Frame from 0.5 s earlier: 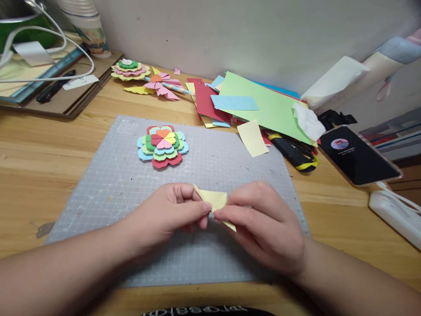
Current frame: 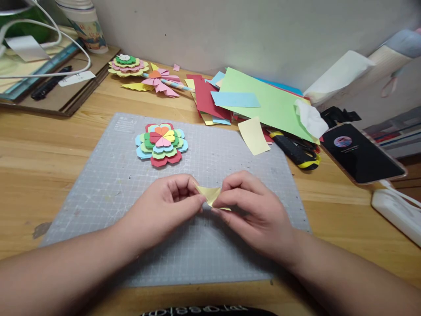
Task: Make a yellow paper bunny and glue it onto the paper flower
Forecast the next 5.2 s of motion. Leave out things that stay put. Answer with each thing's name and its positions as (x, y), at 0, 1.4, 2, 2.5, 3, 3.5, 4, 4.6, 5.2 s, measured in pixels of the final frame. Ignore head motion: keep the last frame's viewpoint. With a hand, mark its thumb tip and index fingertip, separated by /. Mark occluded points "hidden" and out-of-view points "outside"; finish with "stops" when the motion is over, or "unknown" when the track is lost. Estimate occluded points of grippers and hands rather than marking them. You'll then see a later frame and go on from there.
left hand: (209, 199)/(202, 206) (191, 225)/(199, 218) (188, 225)/(198, 219) (188, 225)/(200, 216) (192, 226)/(201, 218) (191, 226)/(206, 212) stops
right hand: (218, 207)/(215, 211) (216, 208)/(213, 214) (216, 202)/(215, 208) (216, 199)/(214, 203) (216, 199)/(215, 204) (217, 200)/(218, 205) (217, 199)/(217, 204) (218, 198)/(215, 202) (220, 192)/(220, 199)

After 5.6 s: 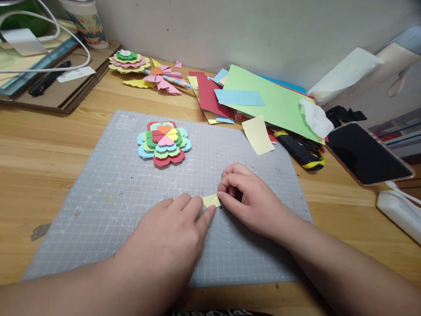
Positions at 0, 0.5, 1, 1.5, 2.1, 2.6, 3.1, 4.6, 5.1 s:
left hand: (196, 229)/(210, 215) (194, 229)/(209, 215) (195, 227)/(211, 212) (194, 226)/(210, 213) (195, 234)/(205, 223) (195, 229)/(205, 218) (200, 204)/(199, 197) (201, 224)/(207, 215) (192, 227)/(192, 231)
right hand: (222, 193)/(223, 200) (222, 192)/(223, 199) (226, 222)/(213, 211) (231, 213)/(219, 203) (226, 212)/(215, 196) (225, 222)/(212, 206) (224, 222)/(212, 216) (222, 219)/(212, 213) (222, 218)/(213, 216)

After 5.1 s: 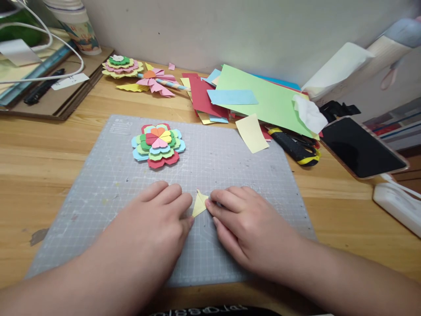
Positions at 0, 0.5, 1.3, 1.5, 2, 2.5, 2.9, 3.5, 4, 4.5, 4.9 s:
left hand: (187, 227)/(187, 231) (192, 215)/(187, 222) (200, 208)/(202, 213) (201, 207)/(197, 213) (200, 213)/(195, 219) (200, 208)/(195, 216) (190, 208)/(189, 215) (189, 199)/(190, 203) (189, 196)/(185, 202) (189, 196)/(186, 203) (187, 195)/(186, 199)
right hand: (216, 217)/(208, 215) (213, 214)/(207, 212) (209, 206)/(210, 210) (217, 209)/(208, 210) (220, 209)/(207, 213) (218, 212)/(205, 217) (216, 218)/(199, 214) (215, 223)/(196, 217) (217, 227)/(198, 216) (213, 230)/(193, 213) (219, 229)/(195, 215)

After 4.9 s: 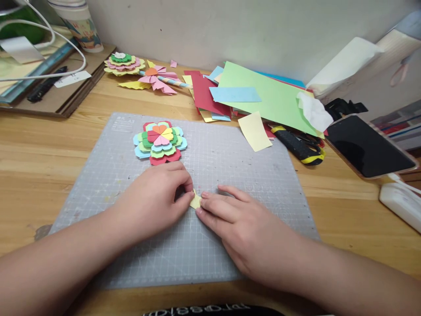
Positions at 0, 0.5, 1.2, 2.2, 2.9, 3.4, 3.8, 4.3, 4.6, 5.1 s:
small folded yellow paper bunny: (196, 202) (195, 200) (196, 199) (202, 198) (210, 192) (210, 192) (211, 199) (211, 199) (210, 203) (210, 207)
left hand: (189, 193)/(188, 197) (184, 195)/(190, 195) (175, 213)/(189, 208) (201, 200)/(195, 206) (215, 199)/(203, 203) (213, 194)/(202, 203) (217, 203)/(204, 207) (215, 197)/(204, 206) (219, 202)/(203, 208) (220, 204)/(204, 208)
right hand: (220, 227)/(196, 213) (217, 229)/(193, 212) (220, 228)/(195, 214) (205, 207)/(204, 209) (205, 206)/(218, 212) (211, 199)/(214, 213) (204, 214)/(214, 220) (209, 209)/(222, 217) (206, 217)/(219, 225) (214, 206)/(217, 227)

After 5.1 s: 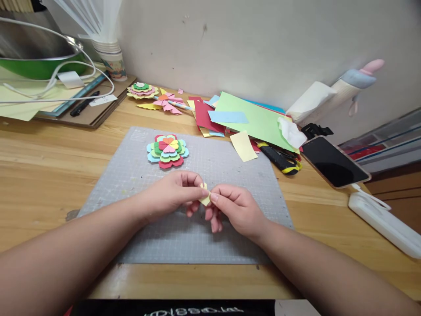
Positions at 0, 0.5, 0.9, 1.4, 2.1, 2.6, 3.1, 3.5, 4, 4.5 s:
small folded yellow paper bunny: (205, 196) (211, 162) (204, 173) stops
left hand: (213, 193)/(201, 197) (213, 166)/(202, 175) (208, 172)/(197, 181) (197, 175)/(193, 172) (196, 173)/(197, 176) (199, 174)/(202, 178) (199, 171)/(198, 175) (196, 174)/(201, 170) (198, 174)/(200, 175) (199, 173)/(200, 176)
right hand: (208, 194)/(210, 211) (206, 169)/(213, 183) (198, 180)/(205, 190) (201, 183)/(202, 189) (204, 181)/(203, 187) (205, 177)/(201, 181) (203, 179)/(204, 187) (204, 170)/(206, 184) (201, 175)/(201, 182) (202, 176)/(202, 183)

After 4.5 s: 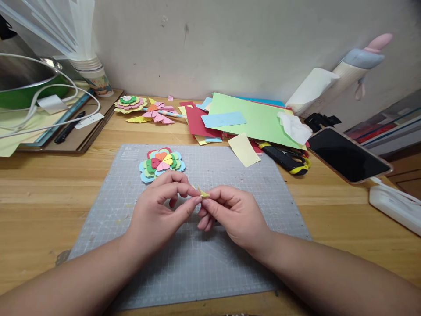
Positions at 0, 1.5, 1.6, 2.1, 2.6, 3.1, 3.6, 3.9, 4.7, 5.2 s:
left hand: (197, 196)/(199, 198) (201, 195)/(196, 198) (201, 193)/(195, 200) (203, 196)/(195, 199) (205, 200)/(198, 203) (205, 199)/(199, 203) (204, 200)/(198, 204) (205, 197)/(197, 202) stops
right hand: (201, 200)/(202, 206) (200, 194)/(200, 205) (198, 198)/(199, 209) (198, 198)/(198, 212) (208, 201)/(203, 201) (207, 197)/(205, 200) (206, 197)/(206, 204) (208, 196)/(207, 199) (202, 194)/(210, 196) (199, 198)/(210, 205)

